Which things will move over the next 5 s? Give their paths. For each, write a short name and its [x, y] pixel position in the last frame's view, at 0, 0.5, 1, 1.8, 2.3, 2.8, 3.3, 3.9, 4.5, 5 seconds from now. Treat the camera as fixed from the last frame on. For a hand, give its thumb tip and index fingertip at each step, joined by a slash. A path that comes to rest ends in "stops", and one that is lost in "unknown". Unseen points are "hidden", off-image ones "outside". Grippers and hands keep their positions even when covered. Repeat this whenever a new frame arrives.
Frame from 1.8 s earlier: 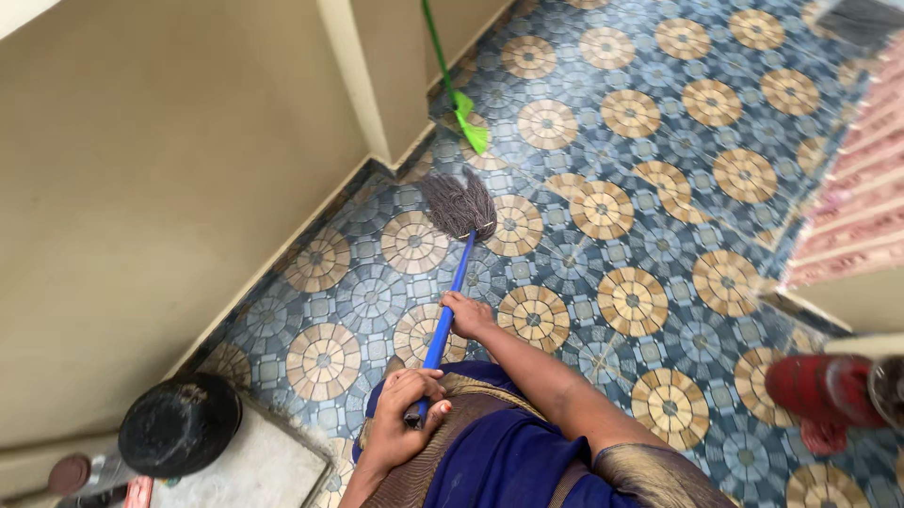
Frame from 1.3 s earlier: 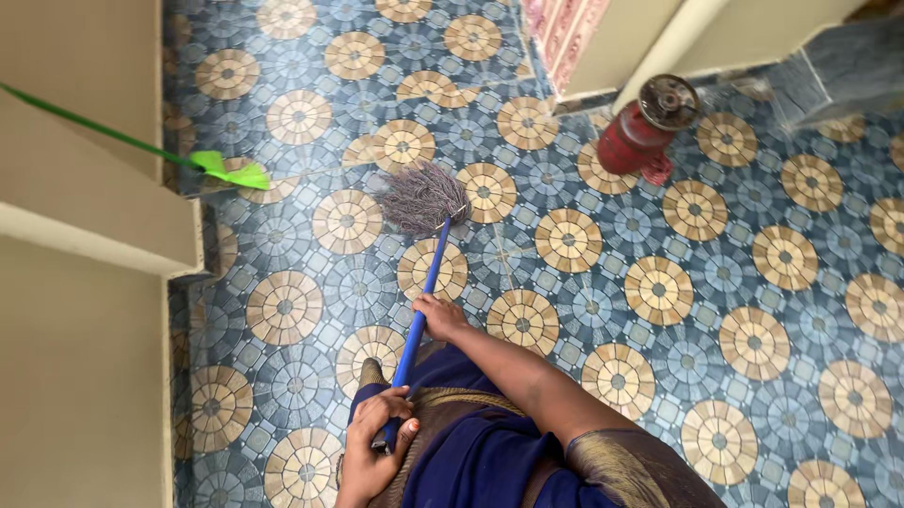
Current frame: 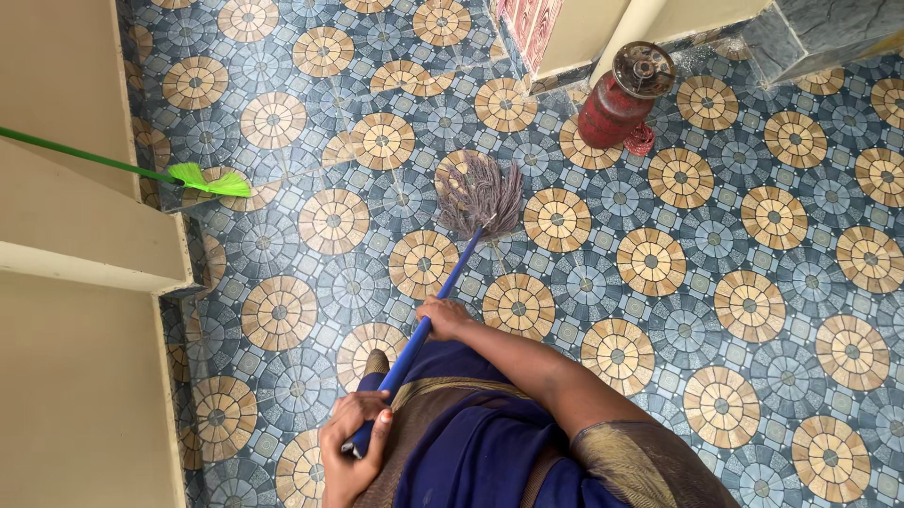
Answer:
blue-handled grey string mop: [455, 272] [325, 406] [308, 357] [494, 145] [528, 113] [380, 117] [363, 117] [511, 75] [435, 86] [339, 136]
left hand: [388, 410]/[383, 417] [390, 499]/[347, 505] [414, 385]/[380, 398] [459, 228]/[449, 223] [496, 173]/[487, 168] [480, 138]/[461, 142] [498, 139]/[485, 136] [492, 136]/[485, 134] [464, 146]/[449, 150] [461, 162]/[442, 165]
right hand: [415, 334]/[421, 325] [354, 459]/[340, 456] [350, 390]/[334, 389] [472, 210]/[469, 201] [500, 180]/[498, 171] [394, 191]/[383, 171] [408, 162]/[401, 141] [486, 146]/[484, 130] [432, 160]/[430, 148] [380, 191]/[380, 182]

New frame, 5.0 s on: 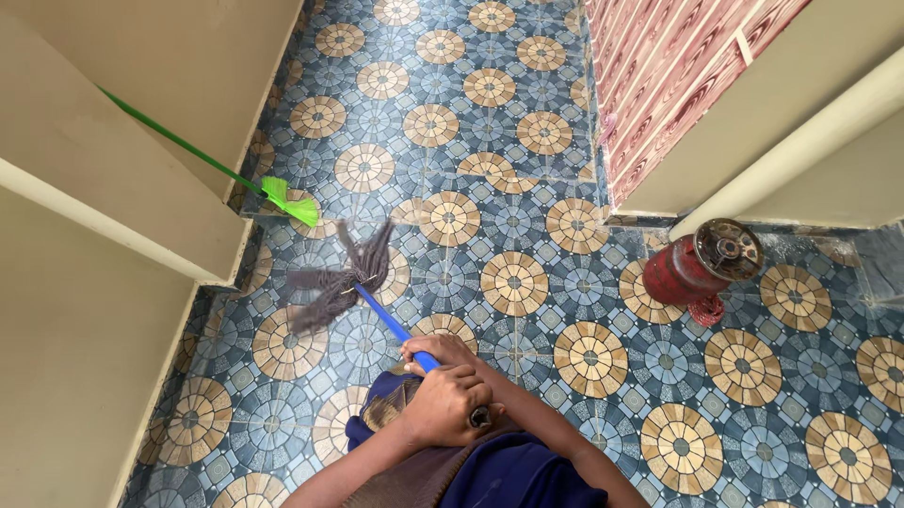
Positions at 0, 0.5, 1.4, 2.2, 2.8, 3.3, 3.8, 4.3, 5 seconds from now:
blue-handled grey string mop: [384, 316] [498, 282] [551, 349] [486, 286] [641, 410] [546, 354] [372, 311] [388, 278] [424, 303]
left hand: [501, 416]/[480, 406] [515, 407]/[501, 400] [499, 436]/[483, 423] [500, 413]/[489, 403] [555, 438]/[548, 424] [444, 388]/[432, 382] [418, 437]/[395, 442] [425, 398]/[413, 393] [347, 367]/[342, 361]
right hand: [408, 371]/[412, 359] [476, 335]/[481, 324] [486, 403]/[485, 393] [470, 334]/[466, 323] [578, 418]/[583, 411] [472, 381]/[475, 374] [372, 375]/[358, 367] [395, 329]/[388, 323] [418, 337]/[418, 327]

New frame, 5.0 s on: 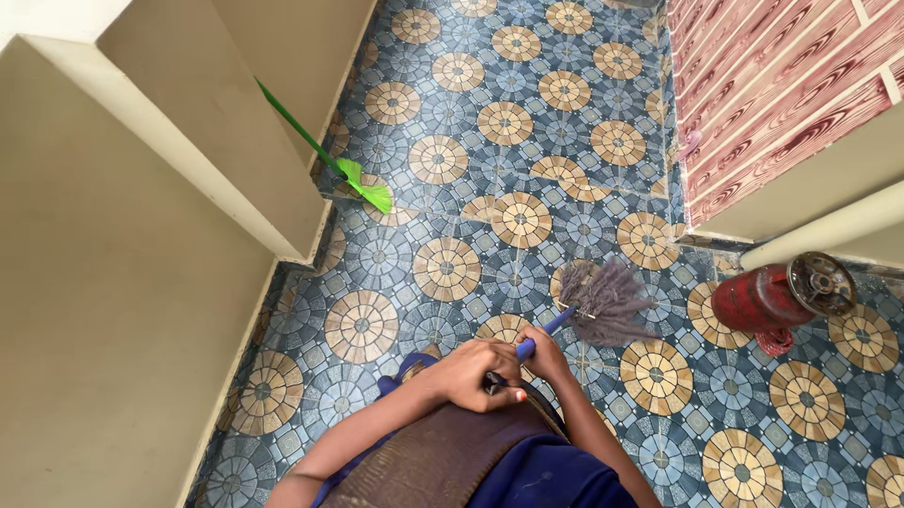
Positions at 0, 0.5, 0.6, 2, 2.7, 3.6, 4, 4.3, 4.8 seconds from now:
blue-handled grey string mop: [554, 325] [400, 331] [354, 342] [576, 413] [506, 450] [624, 485] outside outside outside
left hand: [519, 398]/[508, 389] [413, 465]/[392, 460] [403, 470]/[381, 472] [505, 455]/[502, 435] outside outside outside outside outside
right hand: [519, 350]/[520, 341] [402, 379]/[399, 364] [372, 388]/[362, 369] [523, 414]/[536, 404] [465, 458]/[474, 442] [566, 495]/[570, 482] outside outside outside

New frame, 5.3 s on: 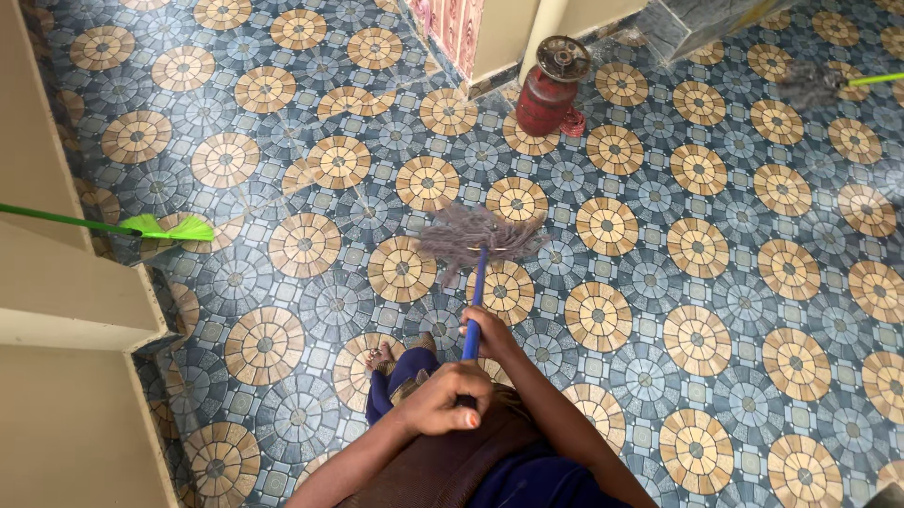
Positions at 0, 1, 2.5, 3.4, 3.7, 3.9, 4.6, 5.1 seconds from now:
blue-handled grey string mop: [479, 286] [533, 361] [583, 395] [561, 317] [624, 365] [653, 422] [631, 484] [487, 350]
left hand: [473, 423]/[469, 413] outside/[544, 479] [442, 373]/[483, 426] [522, 437]/[524, 432] [540, 449]/[541, 445] [554, 470]/[555, 467] [545, 424]/[539, 428] outside/[406, 473]
right hand: [460, 331]/[466, 325] [477, 380]/[479, 364] [510, 397]/[519, 393] [512, 354]/[522, 347] [555, 387]/[562, 380] [577, 428]/[584, 419] [544, 447]/[557, 435] [436, 388]/[435, 367]

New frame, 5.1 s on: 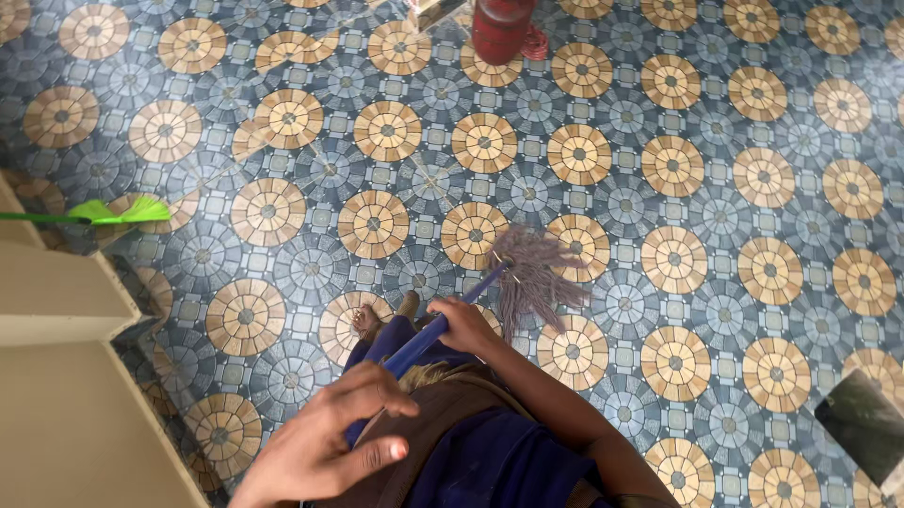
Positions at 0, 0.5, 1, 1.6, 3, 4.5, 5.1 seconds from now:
blue-handled grey string mop: [480, 286] [286, 286] [222, 256] [285, 101] [162, 49] outside outside
left hand: [405, 449]/[410, 414] [358, 478]/[384, 441] [355, 298]/[344, 276] [317, 173]/[310, 176] outside/[240, 37] outside outside
right hand: [432, 330]/[429, 311] [324, 357]/[320, 335] [290, 289]/[282, 291] [330, 158]/[326, 148] [233, 127]/[233, 121] [271, 31]/[273, 24] [301, 45]/[303, 43]

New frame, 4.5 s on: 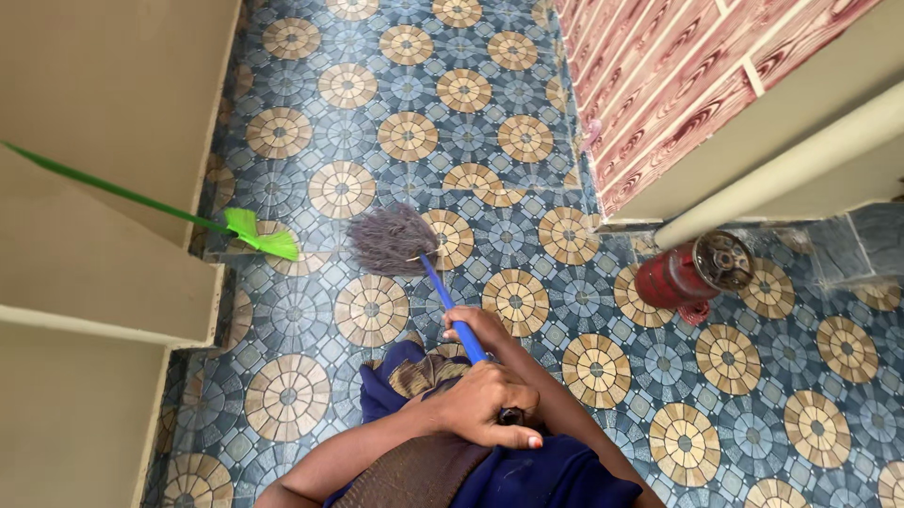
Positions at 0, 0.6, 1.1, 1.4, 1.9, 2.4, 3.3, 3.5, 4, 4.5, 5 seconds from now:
blue-handled grey string mop: [439, 288] [502, 318] [421, 250] [345, 214] [347, 171] [450, 166] [404, 148] [362, 125] [273, 108] [318, 100] [414, 103]
left hand: [536, 445]/[511, 418] [396, 296]/[389, 323] [305, 288]/[308, 315] [280, 284]/[276, 309] [344, 236]/[329, 247] [373, 191]/[362, 210] [297, 123]/[287, 144] [285, 139]/[273, 148] [352, 151]/[345, 161] [403, 156]/[394, 162] [429, 171]/[427, 178]
right hand: [443, 336]/[450, 327] [464, 326]/[467, 323] [392, 294]/[396, 286] [336, 274]/[332, 264] [337, 237]/[345, 225] [421, 221]/[421, 214] [372, 205]/[381, 184] [342, 196]/[342, 173] [301, 170]/[299, 164] [346, 167]/[341, 148] [424, 155]/[416, 162]

